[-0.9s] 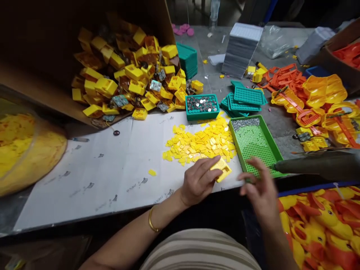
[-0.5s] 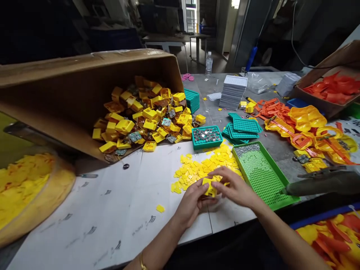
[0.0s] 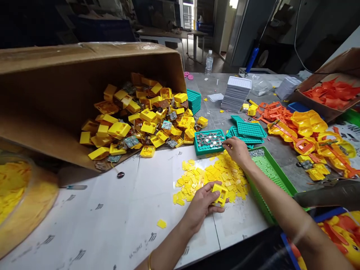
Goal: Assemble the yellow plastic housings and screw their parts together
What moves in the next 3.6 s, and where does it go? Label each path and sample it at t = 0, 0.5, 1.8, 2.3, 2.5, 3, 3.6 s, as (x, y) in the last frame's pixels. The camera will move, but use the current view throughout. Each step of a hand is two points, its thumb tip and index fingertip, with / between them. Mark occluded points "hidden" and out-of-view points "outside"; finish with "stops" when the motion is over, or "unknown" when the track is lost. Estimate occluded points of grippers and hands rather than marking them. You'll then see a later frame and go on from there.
yellow plastic housing with battery slot: (220, 194) (216, 191) (203, 180) (205, 179) (204, 179) (201, 177) (200, 179)
left hand: (223, 190)/(221, 184) (217, 186)/(217, 181) (205, 177)/(205, 172) (203, 177)/(204, 171) (201, 177)/(203, 171) (200, 175)/(203, 172) (204, 177)/(204, 171)
right hand: (224, 145)/(221, 145) (224, 141)/(220, 145) (209, 176)/(205, 178) (217, 158)/(213, 158) (220, 145)/(216, 145) (210, 168)/(209, 169) (208, 178)/(206, 180)

